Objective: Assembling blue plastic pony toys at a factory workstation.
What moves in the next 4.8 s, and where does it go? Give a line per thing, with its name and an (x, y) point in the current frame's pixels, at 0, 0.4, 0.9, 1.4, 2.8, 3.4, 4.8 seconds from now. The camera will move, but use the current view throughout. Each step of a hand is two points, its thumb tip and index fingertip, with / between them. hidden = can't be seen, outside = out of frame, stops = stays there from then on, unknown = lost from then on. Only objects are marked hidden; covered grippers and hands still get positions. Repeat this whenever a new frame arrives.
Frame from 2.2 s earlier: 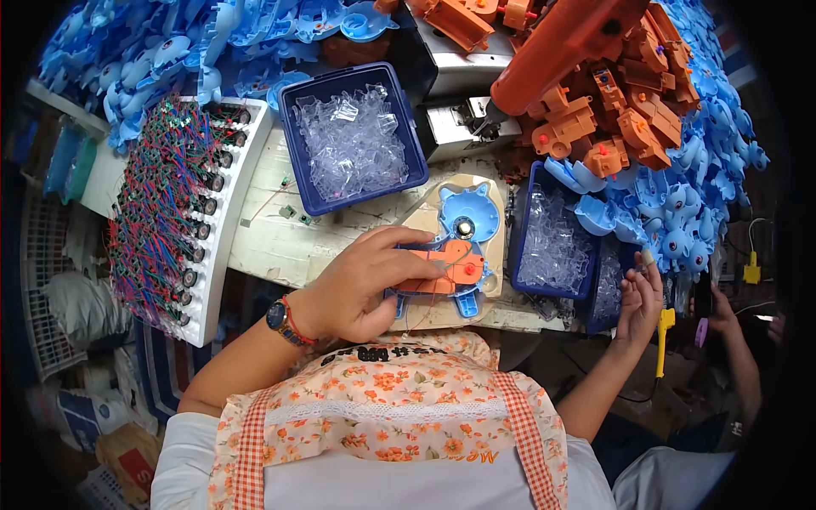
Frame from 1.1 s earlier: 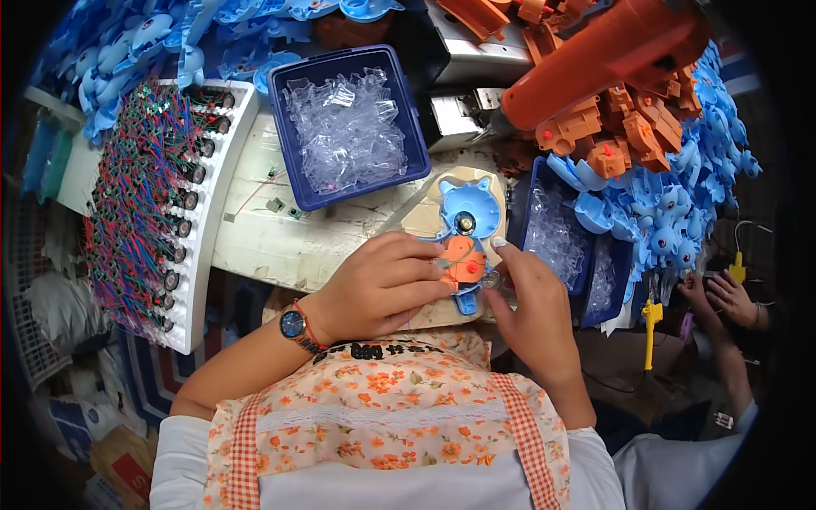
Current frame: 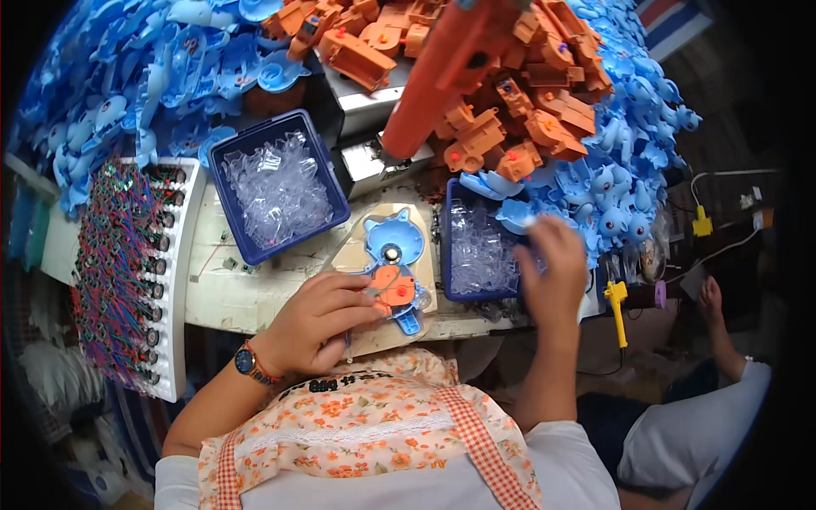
blue pony shell half with painted eye: (520, 217) (550, 211) (539, 214) (543, 207) (471, 259) (300, 261) (240, 238)
left hand: (342, 328)/(380, 314) (361, 313)/(379, 293) (360, 310)/(371, 298) (372, 304)/(384, 285) (411, 316)/(429, 233) (257, 304)/(296, 242) (253, 296)/(256, 261)
right hand: (514, 258)/(525, 233) (558, 238)/(562, 217) (551, 234)/(555, 217) (550, 221)/(556, 206) (463, 270)/(464, 257) (414, 345)/(425, 324) (384, 321)/(387, 313)

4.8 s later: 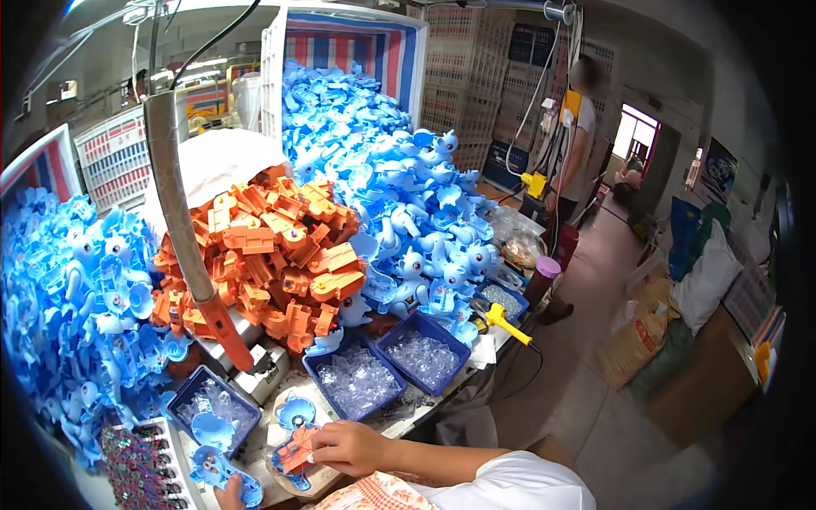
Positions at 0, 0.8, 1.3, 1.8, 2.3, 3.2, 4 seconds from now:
blue pony shell half with painted eye: (219, 462) (225, 469) (254, 458) (261, 452) (268, 446) (263, 447) (261, 443)
left hand: (254, 497)/(240, 474) (236, 485)/(238, 479) (273, 475)/(260, 463) unknown
right hand: (326, 465)/(321, 459) (331, 466)/(314, 463) (306, 473)/(296, 470) (296, 471)/(289, 467) (298, 474)/(291, 467) (281, 464)/(277, 460) (279, 461)/(273, 455)

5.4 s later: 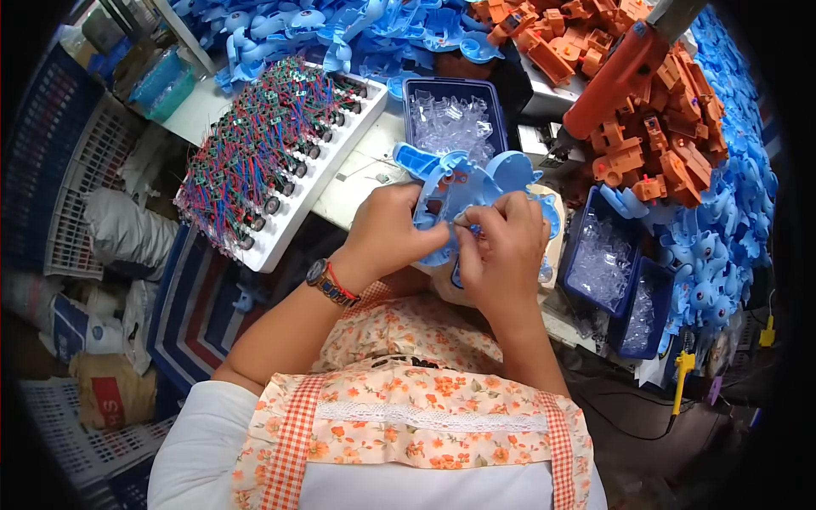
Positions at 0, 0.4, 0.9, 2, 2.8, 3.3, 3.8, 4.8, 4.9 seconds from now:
blue pony shell half with painted eye: (459, 189) (452, 181) (494, 197) (524, 223) (509, 241) (506, 239) (508, 244) (502, 244) (501, 242)
left hand: (442, 229)/(432, 214) (441, 224)/(435, 204) (456, 217)/(456, 197) (495, 301)/(509, 287) (457, 315)/(464, 304) (446, 263)/(471, 218) (443, 266)/(469, 222) stops
right hand: (466, 231)/(470, 222) (462, 219)/(464, 211) (517, 235)/(528, 222) (559, 244)/(568, 222) (536, 283)/(538, 274) (514, 304)/(538, 250) (502, 312)/(535, 258) (501, 308)/(529, 255) (501, 306)/(529, 255)

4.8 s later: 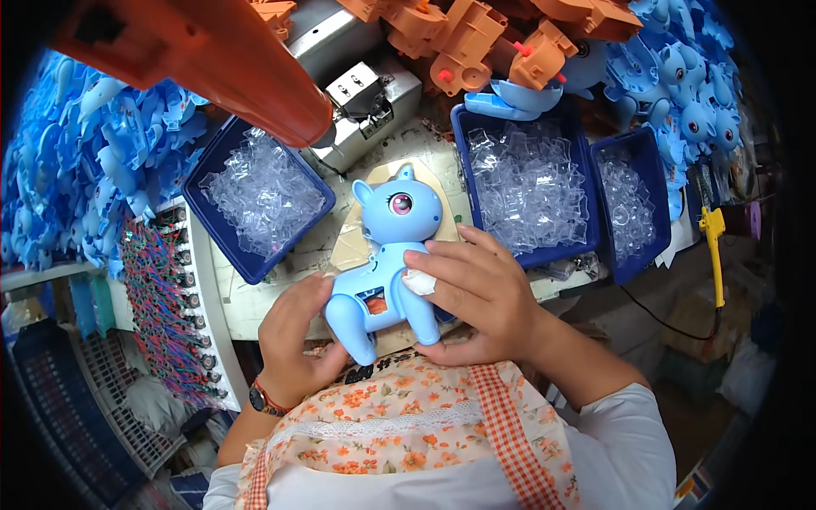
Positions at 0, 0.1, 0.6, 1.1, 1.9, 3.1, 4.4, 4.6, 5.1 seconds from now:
blue pony shell half with painted eye: (386, 270) (384, 269) (381, 267) (381, 265) (382, 281) (383, 276) (412, 274) stops
orange electric screwdriver: (210, 61) (210, 61) (210, 61) (210, 61) (210, 61) (210, 61) outside outside (476, 58)
left hand: (348, 332)/(331, 283) (347, 330)/(331, 284) (346, 327)/(326, 283) (347, 325)/(326, 277) (345, 339)/(329, 297) (346, 257)/(344, 210) (418, 245)/(403, 200) (420, 248)/(405, 202) (399, 252)/(400, 204)
right hand: (427, 342)/(414, 281) (425, 340)/(413, 280) (418, 332)/(410, 280) (422, 341)/(413, 274) (429, 357)/(416, 299) (418, 343)/(414, 286) outside outside (396, 45)/outside

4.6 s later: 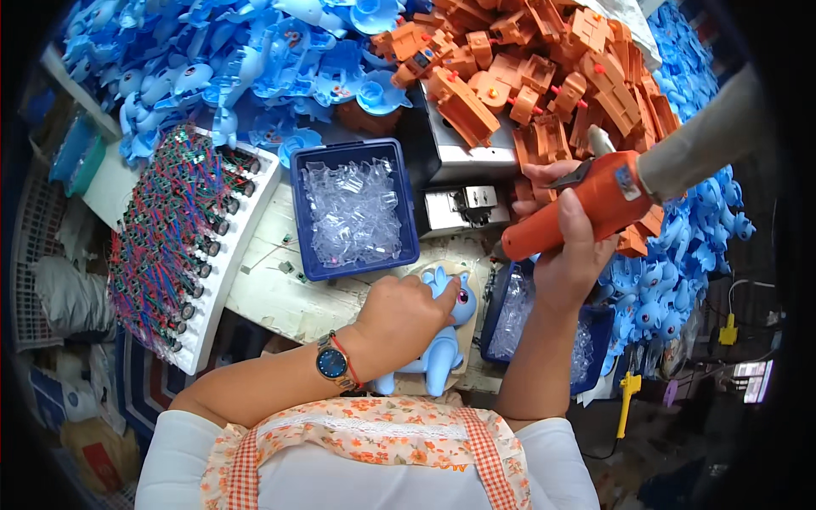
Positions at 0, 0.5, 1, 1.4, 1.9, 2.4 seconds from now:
orange electric screwdriver: (580, 207) (572, 245) (559, 253) (577, 221) (588, 298) (577, 294)
right hand: (564, 193)/(577, 150) (564, 231)/(560, 186) (527, 234)/(531, 210) (560, 190)/(560, 167) (576, 288)/(569, 242) (549, 298)/(554, 253)

